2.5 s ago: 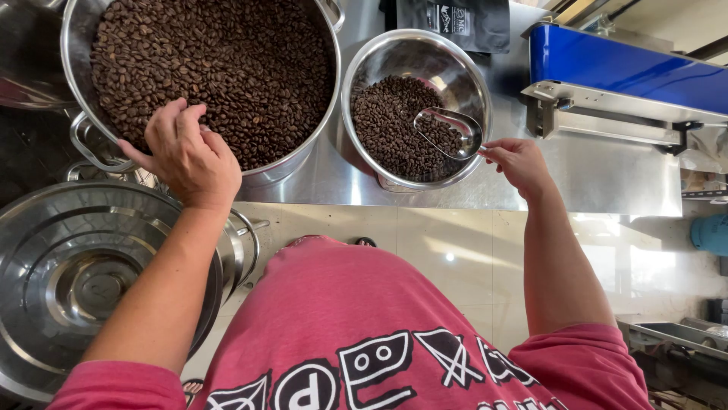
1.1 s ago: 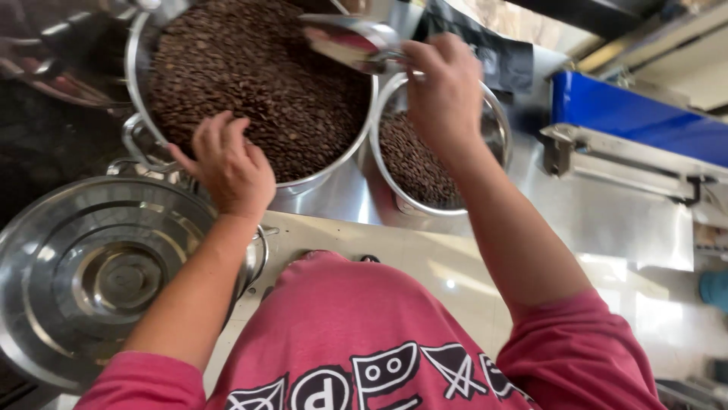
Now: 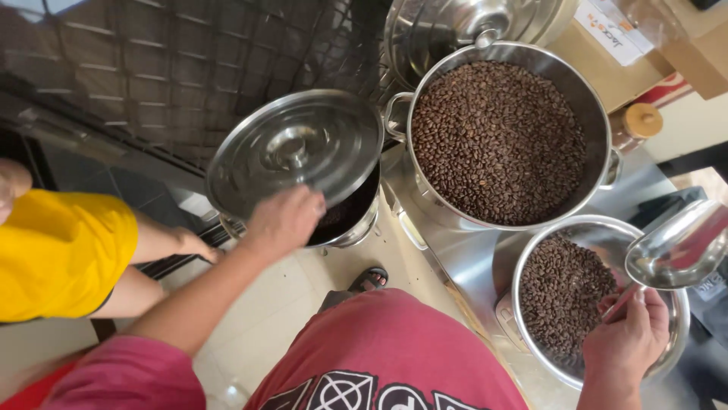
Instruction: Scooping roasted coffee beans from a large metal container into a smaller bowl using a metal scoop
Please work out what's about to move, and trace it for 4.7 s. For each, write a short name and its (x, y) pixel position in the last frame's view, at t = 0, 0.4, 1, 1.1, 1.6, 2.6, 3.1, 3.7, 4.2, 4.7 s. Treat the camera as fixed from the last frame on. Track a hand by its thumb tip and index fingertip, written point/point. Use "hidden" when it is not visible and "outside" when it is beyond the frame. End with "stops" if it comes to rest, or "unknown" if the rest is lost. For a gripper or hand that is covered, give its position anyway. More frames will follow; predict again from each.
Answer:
metal scoop: (678, 246) (524, 227) (328, 209) (334, 197) (345, 145) (312, 173) (319, 172) (428, 211) (631, 323) (657, 323)
round steel pot lid: (292, 150) (290, 67) (280, 60) (283, 63) (281, 68) (270, 62) (274, 74) stops
left hand: (319, 210)/(315, 205) (255, 83)/(237, 103) (262, 43)/(248, 60) (263, 38)/(250, 55) (257, 41)/(249, 32) (255, 73)/(249, 42) (266, 125)/(273, 124) (294, 163)/(303, 161) (301, 178)/(308, 178) (260, 189)/(261, 181)
right hand: (636, 293)/(633, 290) (515, 262)/(522, 264) (356, 226)/(363, 222) (358, 218)/(368, 213) (361, 157)/(365, 153) (341, 191)/(344, 186) (349, 194)/(355, 186) (465, 257)/(461, 248) (639, 369)/(637, 366) (667, 377)/(674, 374)

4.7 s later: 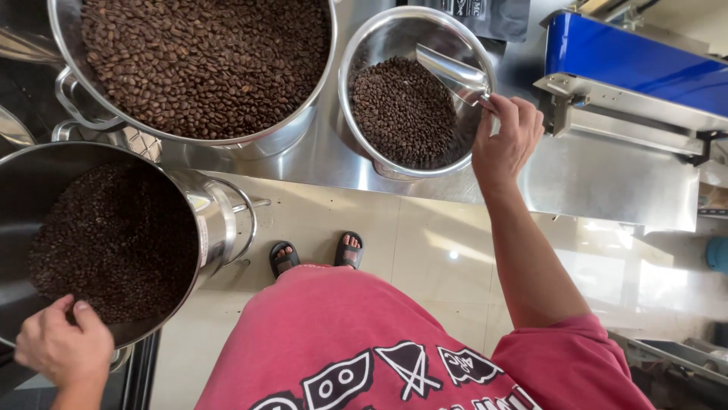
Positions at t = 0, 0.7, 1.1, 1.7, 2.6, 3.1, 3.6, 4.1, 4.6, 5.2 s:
metal scoop: (454, 75) (99, 184) (148, 261) (94, 244) (206, 151) (431, 92) (161, 218) (117, 231) (109, 243) (110, 243)
left hand: (79, 305)/(69, 297) (81, 310)/(65, 305) (90, 314)/(61, 305) (88, 313)/(55, 305) (75, 314)/(57, 307) (75, 315)/(57, 305) (76, 314)/(59, 301) (77, 321)/(55, 307) (79, 318)/(32, 308) (87, 316)/(58, 304)
right hand: (488, 107)/(488, 101) (124, 181)/(128, 181) (163, 247)/(166, 245) (138, 232)/(140, 221) (279, 163)/(271, 157) (464, 112)/(467, 101) (242, 201)/(227, 191) (130, 224)/(140, 223) (144, 229)/(145, 217) (156, 231)/(155, 218)

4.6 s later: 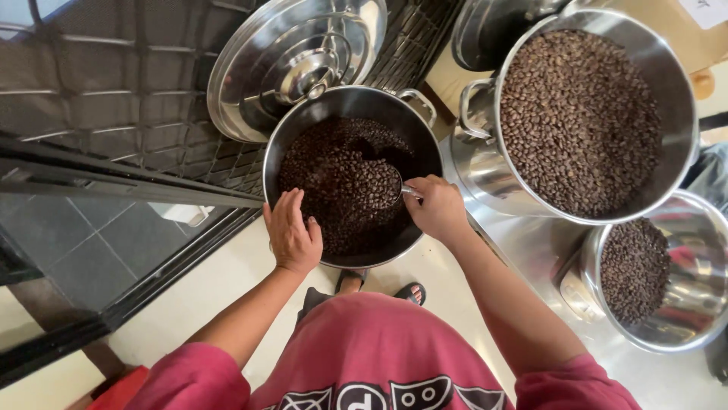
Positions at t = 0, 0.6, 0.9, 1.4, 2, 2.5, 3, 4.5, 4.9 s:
metal scoop: (369, 186) (380, 190) (410, 187) (699, 257) outside (373, 155) (341, 197) (457, 192) (716, 264)
left hand: (310, 218)/(301, 191) (310, 219)/(309, 199) (303, 217)/(308, 202) (290, 211)/(295, 195) (290, 210)/(298, 196) (300, 221)/(312, 207) (300, 223)/(312, 209) (295, 220)/(309, 215) (279, 208)/(290, 200)
right hand: (402, 198)/(403, 188) (417, 209)/(416, 197) (455, 214)/(448, 201) (725, 313)/(713, 301) outside (391, 164)/(391, 159) (370, 200)/(362, 192) (502, 231)/(497, 221) outside

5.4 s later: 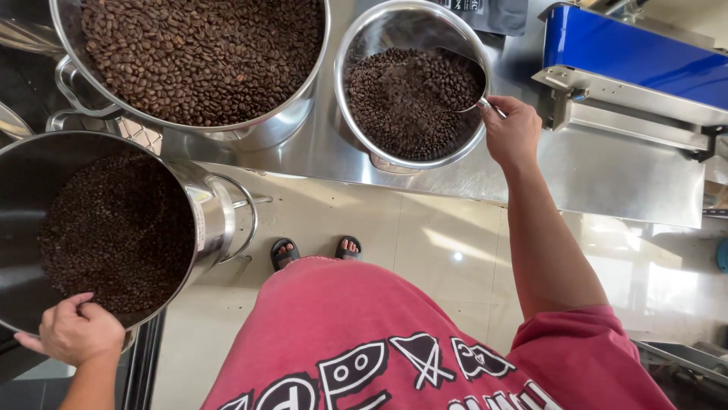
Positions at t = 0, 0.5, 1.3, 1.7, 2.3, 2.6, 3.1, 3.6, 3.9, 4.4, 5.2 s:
metal scoop: (448, 82) (457, 89) (456, 105) (464, 108) (469, 105) (469, 104) (473, 82) (151, 225) (117, 181) (113, 254) (108, 236)
left hand: (80, 307)/(84, 292) (83, 307)/(87, 293) (85, 308)/(89, 295) (84, 308)/(89, 295) (83, 308)/(87, 295) (84, 308)/(87, 294) (83, 305)/(87, 295) (90, 304)/(92, 296) (86, 308)/(85, 303) (90, 308)/(86, 304) (95, 306)/(95, 302)
right hand: (482, 105)/(483, 101) (487, 108)/(492, 106) (496, 120)/(499, 118) (502, 122)/(503, 122) (506, 120)/(508, 117) (508, 118)/(508, 115) (517, 94)/(518, 89) (205, 204)/(193, 197) (140, 189)/(142, 183) (145, 227)/(143, 221) (160, 221)/(158, 207)

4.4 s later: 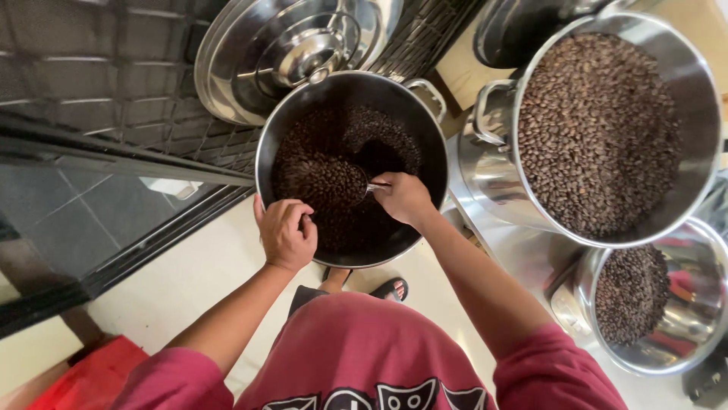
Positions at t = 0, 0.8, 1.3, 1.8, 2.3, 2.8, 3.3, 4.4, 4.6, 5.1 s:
metal scoop: (336, 184) (375, 189) (490, 217) (710, 323) (674, 333) (685, 337) (686, 340) (694, 354) (693, 357) (698, 359)
left hand: (305, 217)/(310, 214) (305, 215)/(309, 215) (298, 212)/(308, 211) (272, 193)/(280, 188) (269, 191)/(273, 187) stops
right hand: (376, 191)/(373, 182) (419, 215)/(420, 201) (537, 265)/(531, 252) (718, 364)/(717, 359) (695, 373)/(687, 368) (707, 376)/(700, 373) (706, 377)/(699, 376) (721, 399)/(708, 392) (721, 400)/(710, 395) (727, 404)/(716, 398)

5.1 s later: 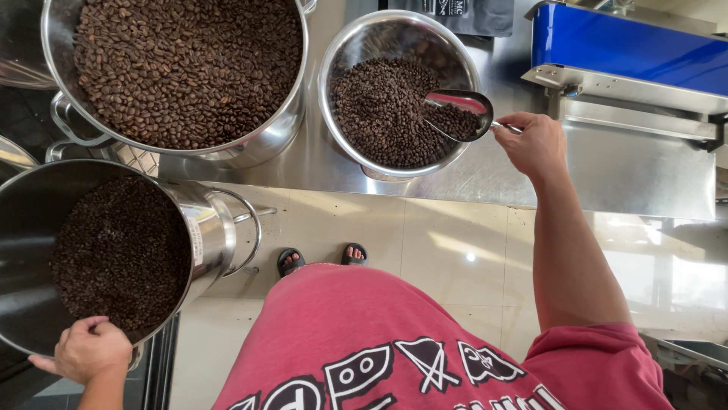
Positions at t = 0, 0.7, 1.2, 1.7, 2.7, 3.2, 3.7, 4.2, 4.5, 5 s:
right hand: (497, 126)/(495, 128) (499, 122)/(498, 123) (497, 123)/(495, 123) (496, 117)/(497, 119) (495, 116)/(499, 117) (496, 115)/(500, 117) stops

